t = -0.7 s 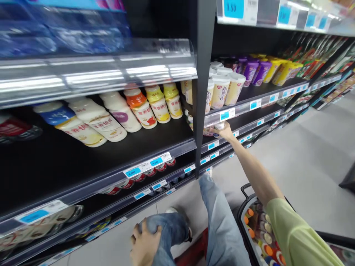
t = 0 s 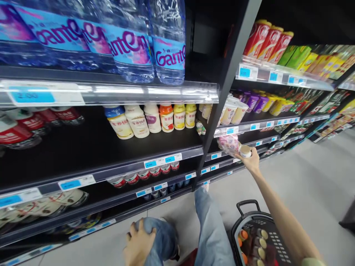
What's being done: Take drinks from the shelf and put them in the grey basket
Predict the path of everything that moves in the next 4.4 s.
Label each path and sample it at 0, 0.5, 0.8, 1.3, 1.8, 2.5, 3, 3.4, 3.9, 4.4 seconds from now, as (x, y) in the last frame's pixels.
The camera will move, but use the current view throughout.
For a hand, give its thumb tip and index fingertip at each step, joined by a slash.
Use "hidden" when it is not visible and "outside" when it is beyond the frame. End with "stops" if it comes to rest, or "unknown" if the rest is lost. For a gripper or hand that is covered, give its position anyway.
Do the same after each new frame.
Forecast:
drink bottle multipack with pink sticker sheet: (234, 147) (255, 189) (218, 246) (185, 257) (183, 262) stops
left hand: (150, 225)/(142, 219) (149, 227)/(143, 221) (158, 243)/(161, 239) (164, 258)/(161, 254) (159, 258)/(162, 252) (155, 256)/(161, 252) (159, 256)/(161, 250) (162, 259)/(162, 250) stops
right hand: (236, 154)/(245, 150) (254, 200)/(257, 189) (220, 264)/(218, 239) (198, 258)/(198, 244) (200, 244)/(197, 245) stops

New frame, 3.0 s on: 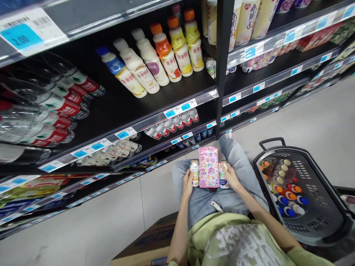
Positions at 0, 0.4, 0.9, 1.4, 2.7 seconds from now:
drink bottle multipack with pink sticker sheet: (209, 171) (209, 171) (209, 171) (209, 171) (238, 215)
left hand: (193, 171)/(195, 169) (196, 172)/(195, 169) (195, 172)/(195, 169) (196, 172)/(195, 169) (222, 194)/(220, 201)
right hand: (221, 164)/(219, 167) (221, 163)/(220, 167) (221, 163)/(219, 166) (221, 164)/(220, 167) (249, 202)/(251, 201)

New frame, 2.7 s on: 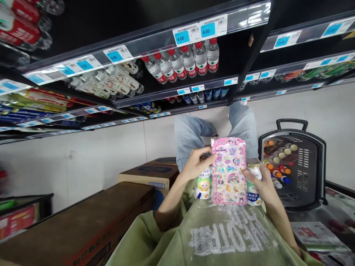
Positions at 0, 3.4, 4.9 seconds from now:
drink bottle multipack with pink sticker sheet: (229, 177) (255, 174) (258, 167)
left hand: (220, 156)/(215, 161) (234, 186)/(235, 189) (239, 181)/(252, 185)

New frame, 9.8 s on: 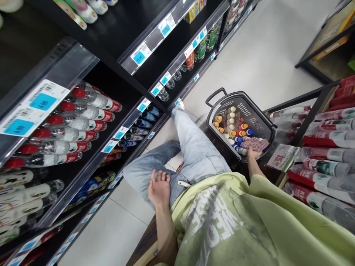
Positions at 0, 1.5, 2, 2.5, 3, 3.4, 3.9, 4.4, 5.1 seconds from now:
cream porridge cup with white lid: hidden outside outside outside outside outside outside outside (125, 23)
left hand: (151, 179)/(155, 171) (148, 186)/(149, 183) (137, 171)/(131, 173) (134, 169)/(125, 170) (131, 169)/(125, 170) (129, 169)/(124, 170) (127, 169)/(124, 169) stops
right hand: (249, 146)/(258, 148) (209, 116)/(206, 117) (191, 141)/(187, 133) (185, 141)/(182, 133) (161, 121)/(155, 109) outside unknown

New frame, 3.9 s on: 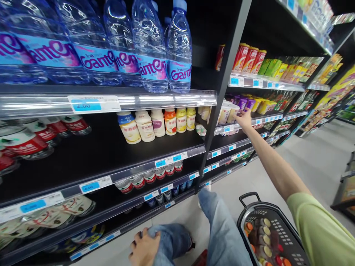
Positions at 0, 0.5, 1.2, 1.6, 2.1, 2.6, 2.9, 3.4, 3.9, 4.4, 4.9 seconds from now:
cream porridge cup with white lid: (233, 113) (237, 126) (244, 155) (229, 213) (232, 217) (229, 216) (230, 217) (232, 219) (231, 220) (230, 223) (230, 223)

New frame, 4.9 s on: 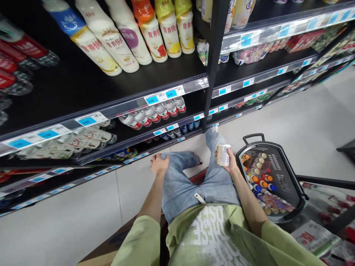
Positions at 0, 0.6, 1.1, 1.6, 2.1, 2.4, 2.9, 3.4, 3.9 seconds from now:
cream porridge cup with white lid: (223, 155) (223, 156) (224, 153) (256, 162) (275, 192) (271, 192) (267, 189) stops
right hand: (226, 147)/(219, 148) (226, 149)/(219, 147) (228, 146)/(220, 146) (257, 163)/(260, 156) (272, 194)/(276, 188) (269, 195)/(273, 191) (262, 184)/(269, 186) (264, 193)/(268, 186) (279, 175)/(281, 178)

